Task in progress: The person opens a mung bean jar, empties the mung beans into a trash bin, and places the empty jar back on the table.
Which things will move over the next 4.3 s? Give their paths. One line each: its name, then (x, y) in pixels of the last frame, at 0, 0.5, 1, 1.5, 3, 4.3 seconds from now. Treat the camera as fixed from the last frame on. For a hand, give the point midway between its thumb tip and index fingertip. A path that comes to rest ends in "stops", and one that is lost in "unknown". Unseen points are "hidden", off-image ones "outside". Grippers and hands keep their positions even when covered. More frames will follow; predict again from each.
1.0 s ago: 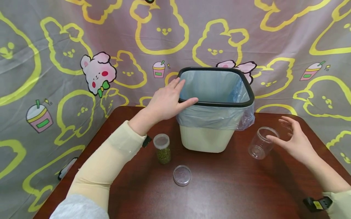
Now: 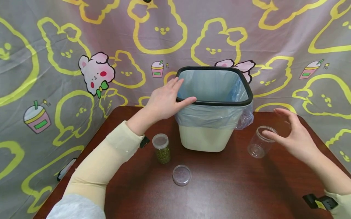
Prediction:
clear jar of mung beans: (162, 150) (162, 150) (162, 150) (162, 150) (162, 150) (160, 142)
small translucent mung bean jar lid: (160, 141) (160, 141) (160, 141) (160, 141) (160, 141) (162, 129)
left hand: (188, 89) (186, 89) (172, 108) (162, 125) (163, 147) (162, 143)
right hand: (271, 120) (268, 120) (263, 124) (258, 129) (234, 145) (219, 147)

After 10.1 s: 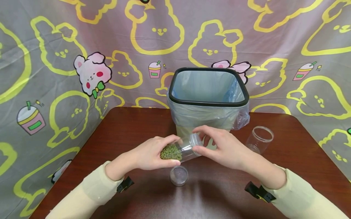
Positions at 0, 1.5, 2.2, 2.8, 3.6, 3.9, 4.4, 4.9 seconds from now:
clear jar of mung beans: (180, 149) (180, 150) (180, 150) (178, 148) (170, 145) stops
small translucent mung bean jar lid: (196, 144) (196, 145) (197, 145) (202, 143) (212, 161) (212, 170) (214, 174) (215, 176)
left hand: (181, 154) (180, 155) (180, 154) (178, 154) (170, 151) stops
right hand: (193, 141) (191, 146) (193, 147) (199, 144) (207, 163) (209, 173) (212, 178) (213, 181)

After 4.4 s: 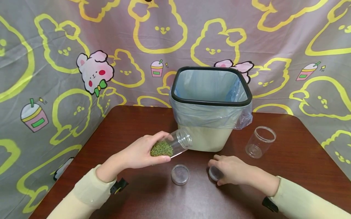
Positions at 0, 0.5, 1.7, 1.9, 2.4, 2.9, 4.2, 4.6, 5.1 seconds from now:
clear jar of mung beans: (171, 144) (172, 144) (170, 142) (168, 140) (162, 132) (158, 127) (149, 108) (150, 89) (156, 77)
left hand: (172, 150) (172, 150) (170, 147) (169, 145) (163, 137) (159, 131) (150, 111) (150, 92) (157, 81)
right hand: (214, 178) (215, 181) (205, 158) (205, 150) (210, 126) (228, 90) (232, 94) stops

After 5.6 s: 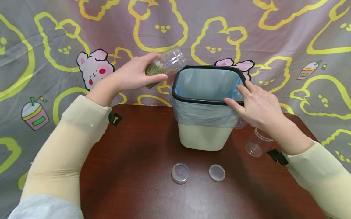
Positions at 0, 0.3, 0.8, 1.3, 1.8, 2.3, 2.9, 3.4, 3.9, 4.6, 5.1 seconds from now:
clear jar of mung beans: (165, 65) (174, 63) (185, 55) (189, 52) (192, 55) (192, 59) (190, 59) (192, 57) stops
left hand: (165, 70) (175, 66) (184, 60) (188, 55) (190, 55) (189, 61) (189, 60) (189, 55) (188, 56) stops

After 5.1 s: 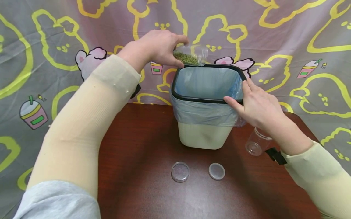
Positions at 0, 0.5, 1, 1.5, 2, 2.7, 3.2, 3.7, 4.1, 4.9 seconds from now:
right hand: (235, 91) (237, 92) (237, 94) (238, 95) (238, 94) (239, 96) (238, 96) (239, 97) (238, 95) (238, 98)

